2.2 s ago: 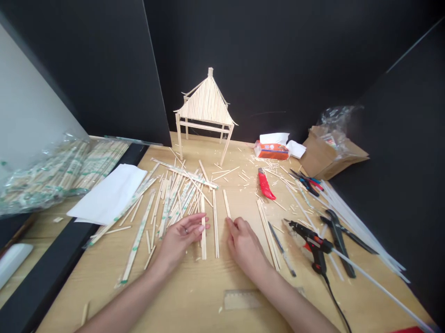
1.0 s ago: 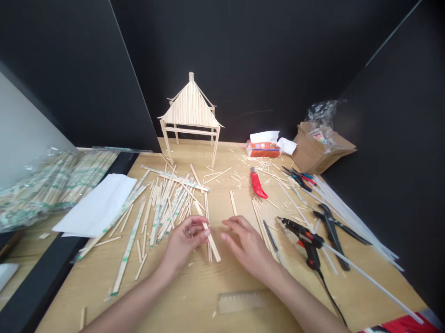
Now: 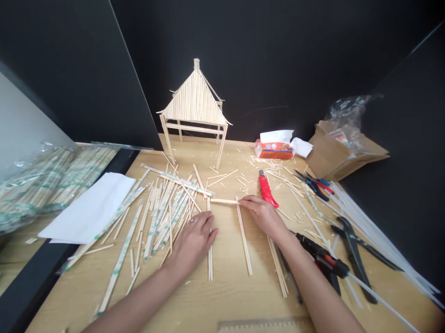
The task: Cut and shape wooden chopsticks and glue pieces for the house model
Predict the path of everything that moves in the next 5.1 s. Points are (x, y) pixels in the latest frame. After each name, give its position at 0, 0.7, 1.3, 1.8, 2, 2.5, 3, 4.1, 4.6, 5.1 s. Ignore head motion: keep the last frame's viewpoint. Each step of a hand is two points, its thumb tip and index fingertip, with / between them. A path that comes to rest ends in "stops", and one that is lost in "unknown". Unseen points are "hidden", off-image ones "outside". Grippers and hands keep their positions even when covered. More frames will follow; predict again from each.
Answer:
bare chopstick pair: (225, 202) (233, 195) (225, 204) (225, 206) (224, 206) (224, 205) (224, 204) (224, 204) (224, 205) (229, 205)
bare chopstick pair: (210, 238) (198, 229) (201, 235) stops
left hand: (214, 229)/(216, 218) (200, 224)/(207, 216) (201, 223)/(209, 211) (203, 223)/(206, 215) (206, 226)/(209, 216) (207, 226)/(211, 217) (206, 226)/(211, 218) (210, 229)/(220, 217) (214, 224)/(218, 211) (215, 224)/(217, 210)
right hand: (247, 205)/(235, 202) (250, 201)/(241, 199) (245, 206)/(235, 205) (244, 207)/(233, 205) (244, 207)/(232, 205) (243, 207)/(231, 204) (244, 207)/(231, 204) (243, 208)/(230, 204) (241, 208)/(228, 205) (241, 215)/(243, 212)

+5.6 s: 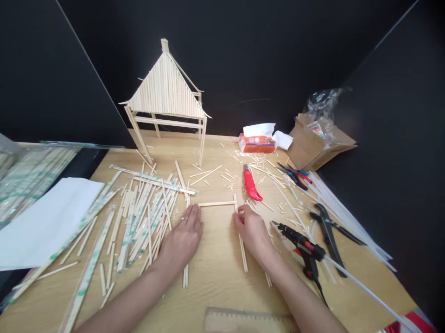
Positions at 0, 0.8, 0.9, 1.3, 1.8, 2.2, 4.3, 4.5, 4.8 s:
bare chopstick pair: (214, 203) (214, 203) (214, 203) (215, 203) (214, 209) (211, 197) (185, 251) outside (278, 320)
bare chopstick pair: (187, 240) (186, 239) (186, 239) (186, 240) (182, 244) stops
bare chopstick pair: (240, 233) (241, 233) (241, 233) (240, 234) (223, 254) (163, 323) stops
left hand: (199, 225)/(200, 210) (197, 225)/(201, 210) (197, 226)/(200, 210) (196, 226)/(200, 211) (191, 227)/(200, 214) (194, 230)/(200, 223) (179, 276)/(202, 301) outside outside
right hand: (238, 214)/(238, 213) (238, 211)/(236, 209) (238, 211)/(236, 210) (238, 210)/(234, 201) (234, 208)/(231, 206) (228, 205)/(228, 206) unknown

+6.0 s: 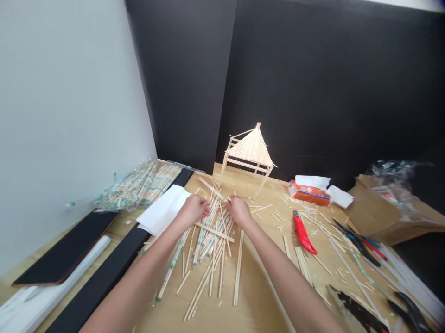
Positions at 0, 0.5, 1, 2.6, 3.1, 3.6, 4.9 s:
wrapped chopstick pair: (213, 191) (239, 254) (265, 266) hidden hidden outside outside
bare chopstick pair: (238, 205) (238, 205) (238, 205) (238, 205) (239, 205) (302, 253) (342, 301)
pile of loose chopsticks: (209, 238) (209, 238) (209, 238) (226, 220) (238, 221) (238, 221) (198, 219)
thin wooden stick pieces: (260, 208) (260, 208) (260, 208) (260, 208) (260, 208) (260, 208) (234, 193)
left hand: (212, 200)/(211, 205) (233, 200)/(230, 202) (275, 264)/(275, 277) (220, 221)/(221, 217) (245, 208)/(242, 202) (289, 270)/(296, 254) (230, 206)/(235, 203)
right hand: (225, 204)/(228, 199) (244, 295)/(251, 329) (269, 332)/outside unknown

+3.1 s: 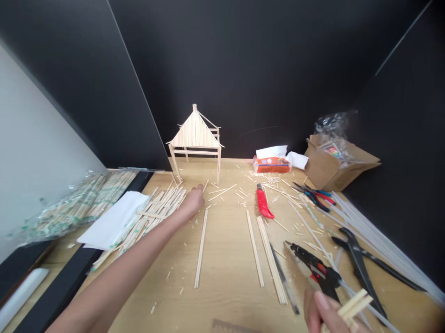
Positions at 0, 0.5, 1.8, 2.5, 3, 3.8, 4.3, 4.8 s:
wrapped chopstick pair: hidden (293, 286) (286, 280) (284, 276) (285, 277) (289, 263) (294, 264) (299, 264)
bare chopstick pair: (202, 194) (246, 225) (275, 256) (273, 255) (275, 257) (273, 262) (277, 263) (281, 265)
pile of loose chopsticks: (154, 213) (154, 213) (153, 222) (152, 216) (150, 226) (151, 221) stops
red utility knife: (263, 203) (263, 203) (263, 203) (263, 203) (263, 203) (263, 203) (280, 210) (283, 205)
small wood offcuts: (241, 195) (241, 195) (241, 195) (241, 195) (241, 195) (251, 188) (293, 191) (283, 185)
thin wooden stick pieces: (222, 191) (222, 191) (198, 184) (191, 175) stops
left hand: (207, 196)/(204, 191) (233, 244)/(241, 227) (188, 199)/(195, 194) (216, 197)/(216, 192) (186, 203)/(186, 207) (254, 195)/(253, 184) (292, 192)/(290, 185) (269, 226)/(272, 227)

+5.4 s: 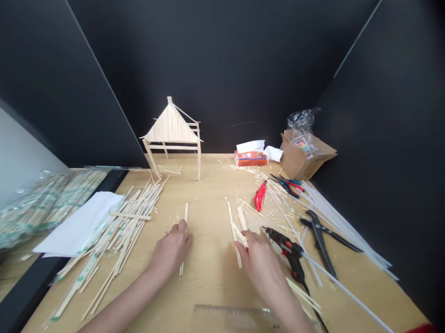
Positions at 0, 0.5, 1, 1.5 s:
bare chopstick pair: (184, 239) (170, 227) (176, 212) (174, 214)
bare chopstick pair: (234, 233) (220, 215) stops
wrapped chopstick pair: (278, 273) (245, 245) (258, 237) (239, 240)
bare chopstick pair: (241, 238) (235, 243) (228, 248) (220, 254)
left hand: (187, 234)/(186, 232) (172, 224)/(174, 223) (181, 212)/(183, 210) (224, 252)/(224, 243)
right hand: (242, 242)/(240, 244) (234, 232)/(227, 230) (248, 222)/(248, 223) (217, 231)/(219, 234)

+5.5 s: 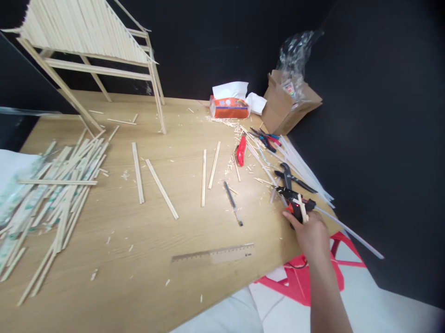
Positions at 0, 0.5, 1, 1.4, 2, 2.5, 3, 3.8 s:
bare chopstick pair: (204, 178) (204, 178) (204, 178) (203, 169) (204, 174) (205, 176) (204, 174) (193, 184)
bare chopstick pair: (214, 165) (214, 165) (214, 165) (214, 165) (214, 165) (214, 165) (214, 165) (200, 162)
wrapped chopstick pair: (303, 210) (302, 210) (315, 219) (310, 209) (328, 212) (335, 222) (255, 220) (242, 195)
black hot glue gun: (296, 203) (295, 202) (299, 205) (300, 203) (321, 206) stops
right hand: (286, 210)/(296, 213) (285, 210)/(295, 212) (299, 218)/(309, 218) (298, 210)/(298, 212) (316, 212)/(325, 210) (321, 219)/(334, 215) (237, 206)/(234, 204) (230, 191)/(221, 177)

